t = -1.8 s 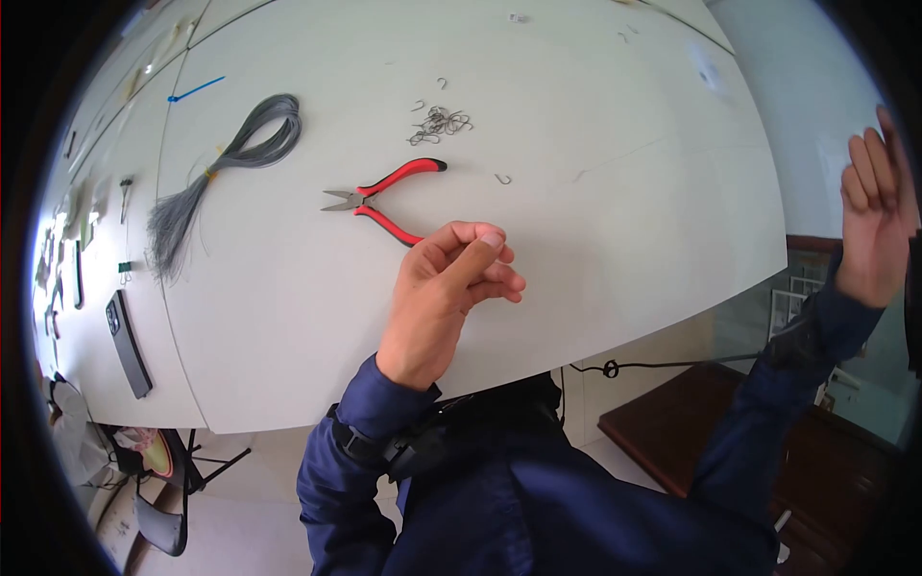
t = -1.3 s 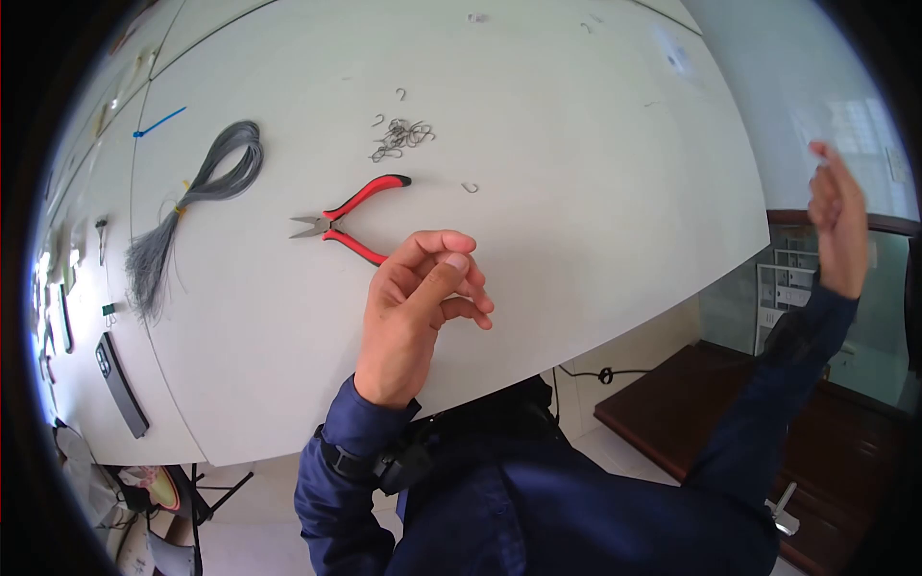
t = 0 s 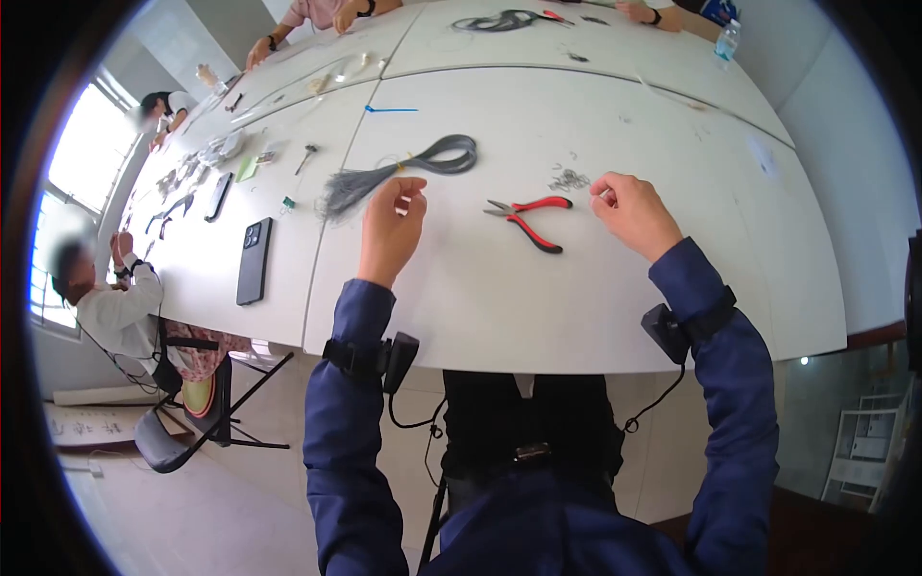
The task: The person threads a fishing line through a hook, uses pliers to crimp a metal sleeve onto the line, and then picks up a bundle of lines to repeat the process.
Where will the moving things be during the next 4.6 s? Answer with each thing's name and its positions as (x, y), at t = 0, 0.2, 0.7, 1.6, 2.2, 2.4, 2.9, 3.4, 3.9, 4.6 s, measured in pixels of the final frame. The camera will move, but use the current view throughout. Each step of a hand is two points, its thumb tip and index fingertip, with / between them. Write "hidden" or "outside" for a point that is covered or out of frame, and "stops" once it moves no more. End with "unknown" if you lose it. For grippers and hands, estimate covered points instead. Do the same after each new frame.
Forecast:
red-handled pliers: (523, 216) (523, 216) (523, 216) (523, 216) (523, 216) (523, 216) (523, 216) (521, 216) (567, 237) (596, 237)
thin gray fishing line strand: hidden hidden (479, 156) (572, 97) (574, 189) (570, 181) (634, 155) (669, 185) (698, 208) (697, 206)
small metal fishing hook: (607, 221) (607, 221) (607, 221) (607, 221) (607, 221) (607, 221) (607, 221) (607, 221) (608, 212) (625, 197)
left hand: (421, 197)/(421, 184) (401, 175)/(399, 146) (408, 177)/(405, 150) (405, 174)/(404, 150) (531, 157)/(539, 168) (548, 173)/(553, 183) (527, 176)/(534, 184) (514, 223)/(521, 200) (561, 245)/(566, 223) (581, 247)/(592, 226)
right hand: (598, 197)/(600, 193) (546, 166)/(551, 168) (479, 155)/(490, 165) (652, 62)/(640, 71) (600, 202)/(605, 206) (593, 185)/(596, 150) (583, 178)/(577, 161) (608, 188)/(617, 195) (612, 211)/(622, 217) (624, 201)/(631, 201)

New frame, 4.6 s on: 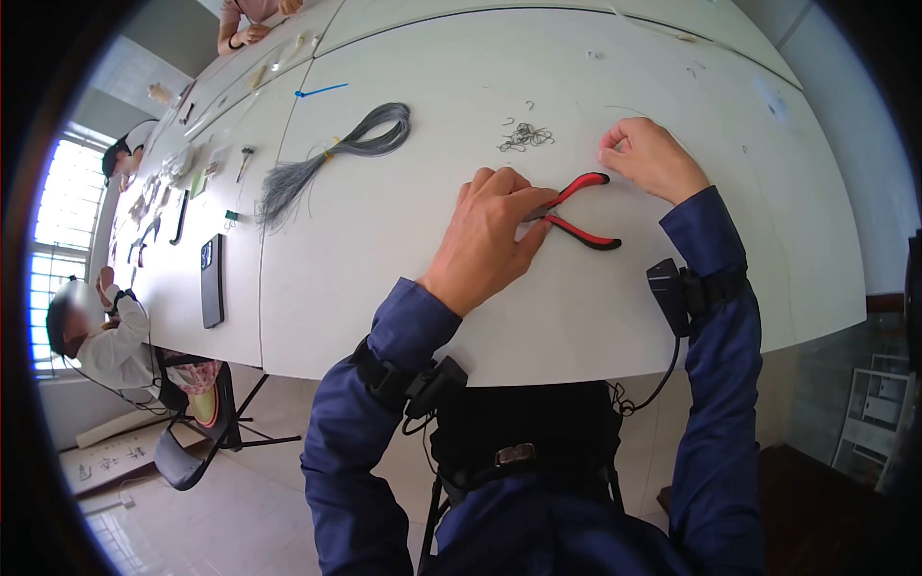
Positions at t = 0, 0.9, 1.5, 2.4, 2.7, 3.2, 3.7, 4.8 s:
red-handled pliers: (560, 210) (566, 176) stops
thin gray fishing line strand: (699, 161) (674, 159) (640, 169) (642, 186) (649, 192) (651, 195) (649, 194) (642, 192)
small metal fishing hook: (602, 150) (518, 145) (493, 139) (493, 145) (492, 144) (494, 150) stops
left hand: (541, 225)/(554, 196) (515, 159)/(513, 152) (478, 138)/(504, 131) (482, 145)/(496, 147) (475, 141)/(491, 139) (482, 148)/(494, 152) stops
right hand: (601, 156)/(611, 154) (526, 141)/(525, 156) (503, 135)/(493, 159) (504, 140)/(497, 153) (507, 141)/(507, 153) (504, 144)/(512, 159) (504, 145)/(512, 161) (501, 159)/(506, 184)

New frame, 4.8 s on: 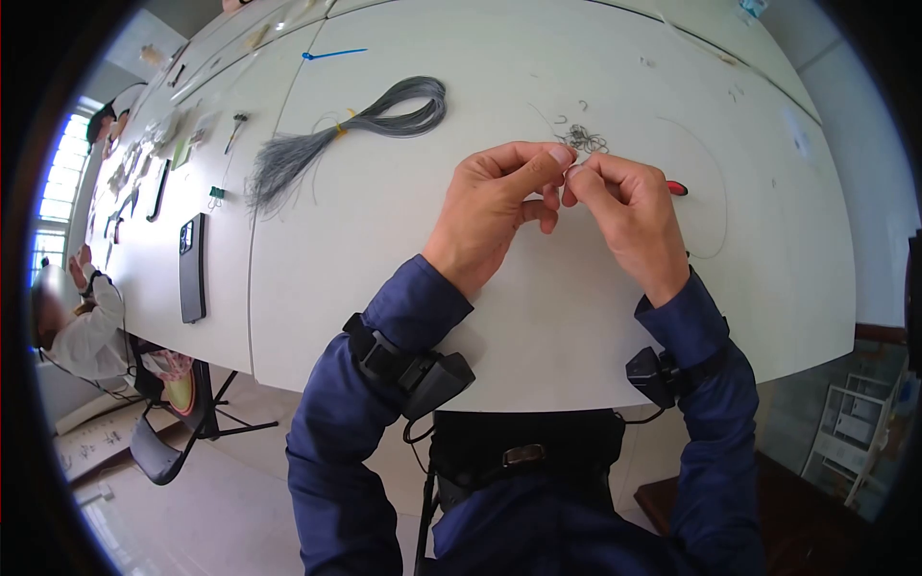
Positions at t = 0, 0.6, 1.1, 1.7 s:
thin gray fishing line strand: (722, 240) (718, 261) (678, 243) (679, 247)
small metal fishing hook: (575, 161) (553, 144) (560, 189) (561, 187)
left hand: (558, 149)/(574, 161) (546, 137)/(540, 154) (560, 195)/(540, 213) (555, 187)/(547, 208)
right hand: (576, 171)/(572, 198) (588, 156)/(588, 151) (574, 187)/(568, 179) (574, 185)/(574, 170)

